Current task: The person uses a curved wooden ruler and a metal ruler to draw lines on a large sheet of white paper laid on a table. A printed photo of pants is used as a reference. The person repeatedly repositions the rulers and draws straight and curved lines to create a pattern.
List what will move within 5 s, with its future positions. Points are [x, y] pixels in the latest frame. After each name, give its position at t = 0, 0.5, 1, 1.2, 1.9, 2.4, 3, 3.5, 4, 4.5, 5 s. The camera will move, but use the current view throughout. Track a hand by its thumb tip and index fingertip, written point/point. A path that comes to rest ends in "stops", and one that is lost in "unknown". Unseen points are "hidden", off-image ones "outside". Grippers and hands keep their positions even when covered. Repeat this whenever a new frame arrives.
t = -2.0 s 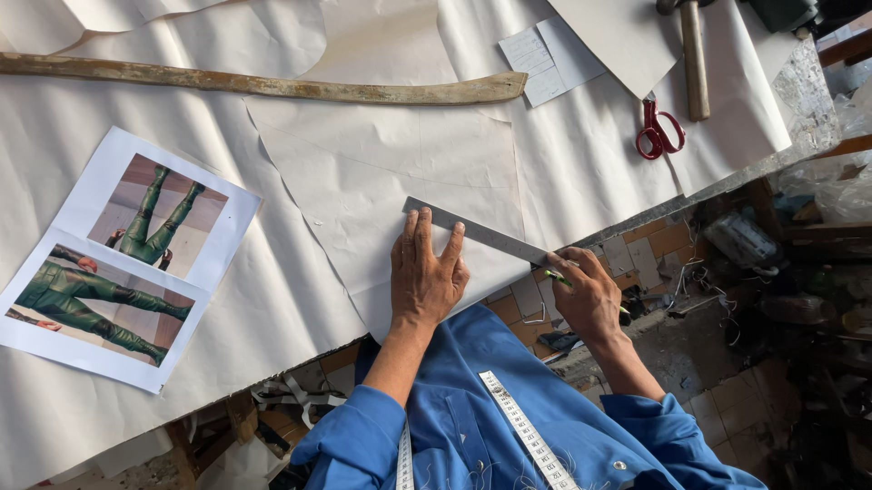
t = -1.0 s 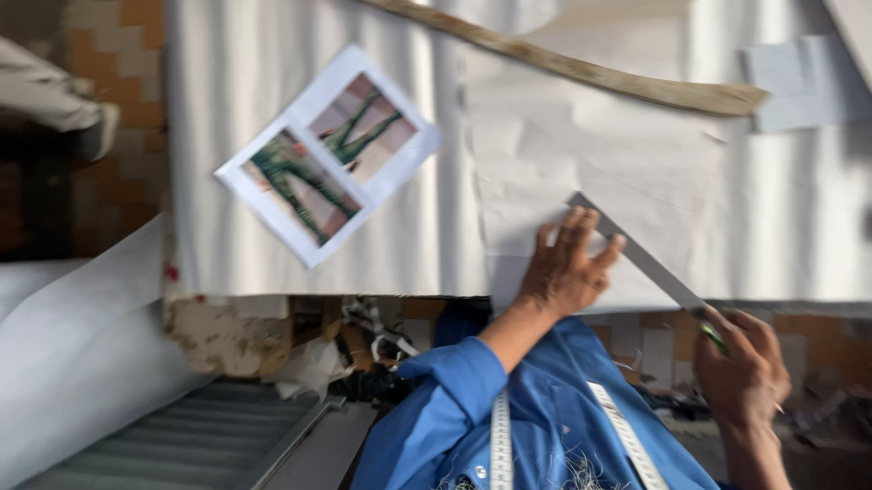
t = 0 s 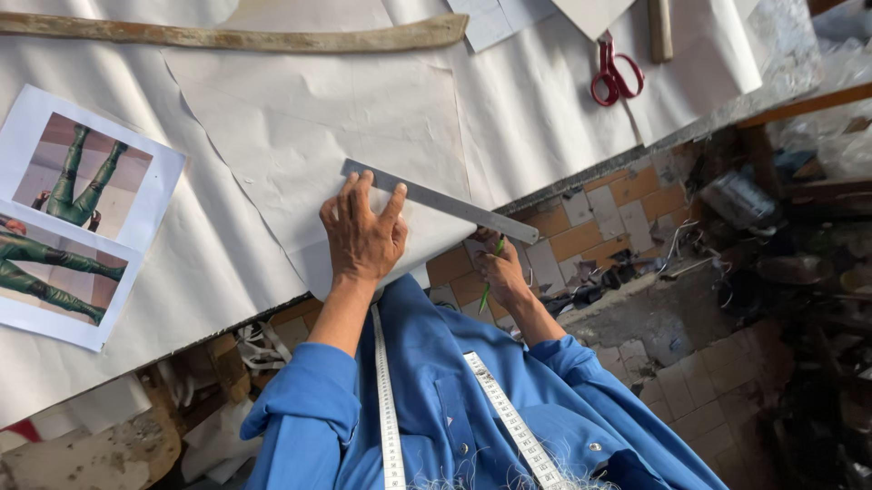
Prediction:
straight metal ruler: [439, 201] [448, 186] [474, 192] [467, 198] [481, 183] [483, 192] [511, 182] [507, 176] [515, 180] [496, 180] [491, 178]
green pencil: [492, 272] [517, 286] [541, 308] [564, 282] [578, 255] [578, 257] [589, 262] [584, 253] [594, 257] [587, 253] [586, 251]
cut white paper pattern piece: [341, 136] [371, 137] [393, 144] [371, 100] stops
left hand: [396, 217]/[406, 185] [399, 209]/[410, 178] [417, 203]/[427, 172] [416, 215]/[424, 184] [427, 204]/[440, 167] [427, 214]/[437, 175] [453, 202]/[459, 164] [451, 201]/[455, 159] [454, 202]/[461, 161] [443, 202]/[454, 161] [440, 202]/[452, 165]
right hand: [483, 261]/[482, 240] [483, 288]/[480, 276] [507, 291]/[505, 291] [554, 246]/[542, 245] [577, 211]/[568, 218] [574, 216]/[564, 221] [595, 216]/[584, 225] [593, 208]/[580, 218] [593, 208]/[584, 220] [592, 207]/[580, 213] [586, 205]/[577, 213]

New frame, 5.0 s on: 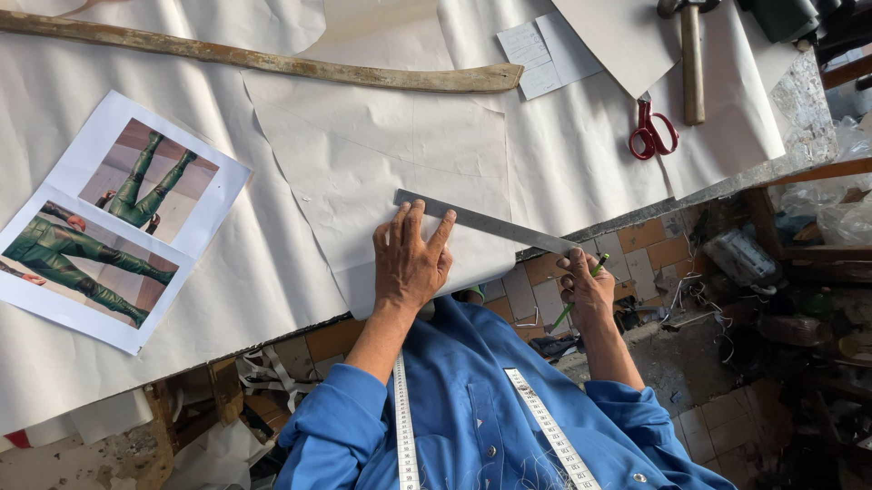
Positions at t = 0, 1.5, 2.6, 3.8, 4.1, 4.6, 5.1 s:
straight metal ruler: [488, 223] [478, 231] [477, 231] [477, 224] [481, 223] [488, 231] [584, 133]
green pencil: [579, 293] [559, 301] [693, 262] [536, 219] [566, 229] [596, 263] [638, 250]
left hand: [439, 246]/[452, 212] [423, 253]/[428, 214] [434, 252]/[445, 214] [437, 247]/[451, 210] [438, 245]/[452, 211] [441, 246]/[439, 210] [415, 264]/[409, 249]
right hand: [578, 249]/[569, 255] [551, 262]/[549, 270] [704, 247]/[658, 244] [524, 214]/[521, 213] [555, 227]/[550, 227] [579, 269]/[580, 281] [630, 211]/[620, 210]

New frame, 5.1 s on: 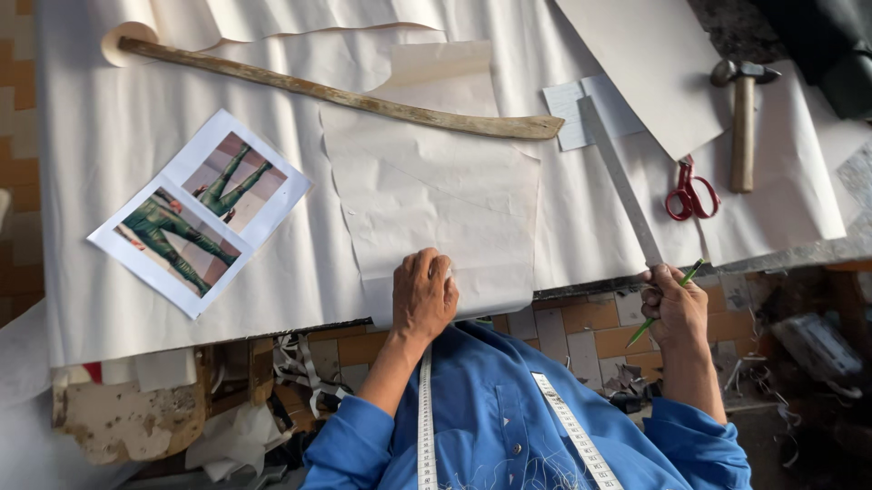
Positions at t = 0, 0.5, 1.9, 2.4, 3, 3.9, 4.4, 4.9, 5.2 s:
straight metal ruler: [623, 188] [620, 153] [635, 139] stops
curved wooden ruler: [341, 97] [341, 97] [341, 97] [341, 97] [341, 97] [352, 60] [568, 257] [680, 165] [587, 170]
green pencil: [665, 304] [659, 305] [585, 225] [591, 212] [598, 208] [558, 135] [725, 403] [666, 365] [654, 376]
cut white paper pattern piece: [433, 191] [433, 191] [433, 191] [433, 191] [433, 191] [459, 167] [486, 133] [479, 64] [479, 64]
left hand: [450, 283]/[447, 268] [426, 322]/[413, 287] [431, 303]/[429, 298] [438, 291]/[437, 286] [438, 291]/[436, 283] [440, 48]/[432, 39] outside [459, 126]/[458, 104] [397, 177]/[404, 166]
right hand: [660, 265]/[651, 263] [650, 246]/[648, 236] [572, 231]/[581, 233] [579, 222]/[590, 214] [583, 220]/[592, 217] [539, 132]/[532, 126] [693, 421]/[715, 394] [631, 359]/[635, 350] [620, 377]/[627, 371]

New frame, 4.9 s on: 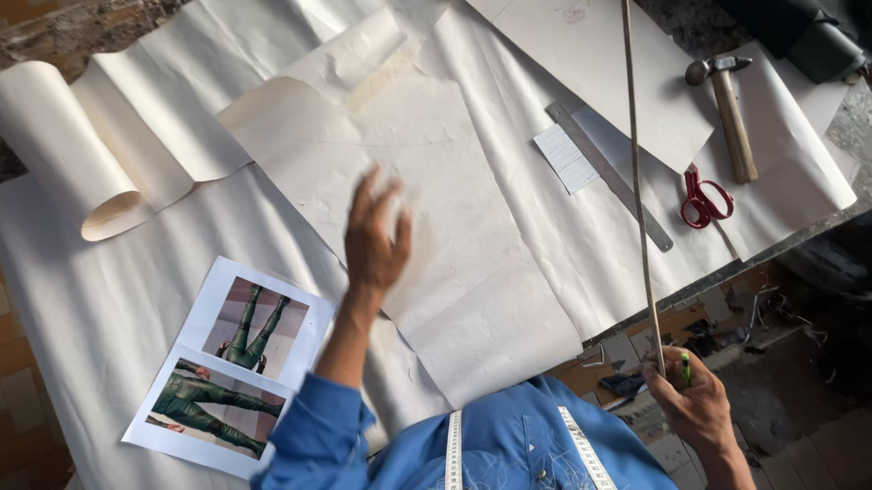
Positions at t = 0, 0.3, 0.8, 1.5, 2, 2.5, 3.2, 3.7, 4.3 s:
curved wooden ruler: [638, 191] [547, 208] [463, 227] [322, 82] [335, 104] [337, 106] [329, 94] [335, 80] [327, 70]
green pencil: [685, 369] [677, 375] [574, 372] [476, 306] [459, 301] [457, 303] [466, 307] [461, 304] [455, 296]
cut white paper pattern piece: [429, 218] [429, 218] [393, 188] [367, 130] stops
left hand: [406, 208]/[398, 183] [362, 269]/[366, 257] [293, 115]/[299, 76] [331, 97]/[303, 35] [306, 64]/[303, 46] [308, 57]/[305, 41] [309, 69]/[306, 55] [345, 133]/[320, 31] [349, 133]/[321, 93]
right hand: [650, 371]/[651, 358] [645, 385]/[650, 375] [551, 385]/[567, 361] [427, 303]/[444, 261] [434, 293]/[435, 273] [430, 286]/[436, 278] [437, 299]/[436, 282] [430, 294]/[433, 282] [421, 288]/[422, 276]

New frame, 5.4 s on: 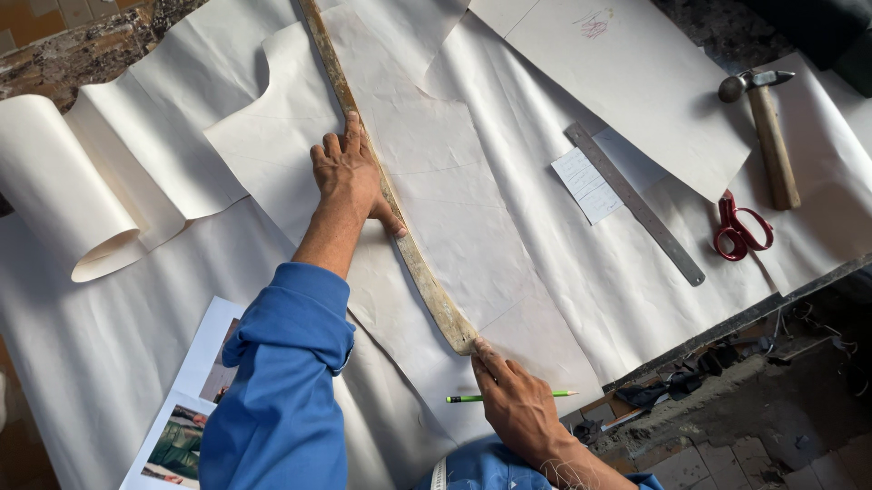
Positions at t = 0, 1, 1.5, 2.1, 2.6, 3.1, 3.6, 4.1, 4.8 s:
straight metal ruler: [635, 204] [635, 204] [635, 204] [635, 204] [635, 204] [635, 204] [626, 183] [572, 244] [427, 312]
curved wooden ruler: [371, 152] [350, 134] [348, 137] [354, 148] [374, 177] [368, 173] [345, 176] [333, 178] [317, 230]
green pencil: [510, 396] [423, 144] [389, 144] [441, 245] [528, 364] [522, 306] [704, 233] [634, 297] [506, 361]
left hand: [403, 241]/[354, 137] [393, 251]/[343, 146] [396, 251]/[349, 195] [391, 256]/[343, 154] [401, 266]/[349, 169] [395, 265]/[343, 167] [382, 247]/[353, 200] [373, 252]/[359, 224] [447, 328]/[396, 273]
right hand: [492, 382]/[477, 354] [412, 138]/[406, 135] [380, 145]/[375, 132] [430, 247]/[422, 238] [519, 368]/[505, 352] [506, 313]/[495, 295] [656, 252]/[674, 223] [605, 307]/[598, 294] [489, 399]/[485, 382]

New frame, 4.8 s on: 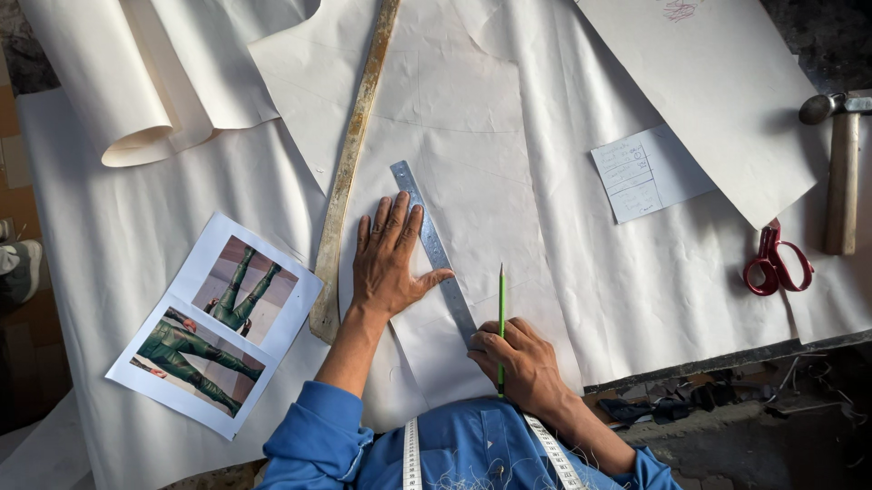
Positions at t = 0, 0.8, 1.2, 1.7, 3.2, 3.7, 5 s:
straight metal ruler: [437, 259] [434, 257] [441, 259] [437, 259] [591, 213] stops
curved wooden ruler: [356, 136] [356, 136] [356, 136] [356, 136] [486, 252] [433, 266] [468, 225]
green pencil: [501, 328] [521, 310] [516, 316] [518, 321] [793, 328] [544, 412] [543, 407]
left hand: [453, 276]/[418, 207] [459, 286]/[416, 205] [457, 297]/[421, 209] [456, 293]/[417, 208] [353, 200]/[396, 196] [364, 163]/[419, 148] [455, 209]/[434, 130]
right hand: [472, 357]/[474, 342] [521, 318]/[516, 297] [511, 318]/[506, 308] [513, 321]/[507, 312] [665, 329]/[679, 312] [516, 436]/[520, 407] [514, 407]/[521, 399]

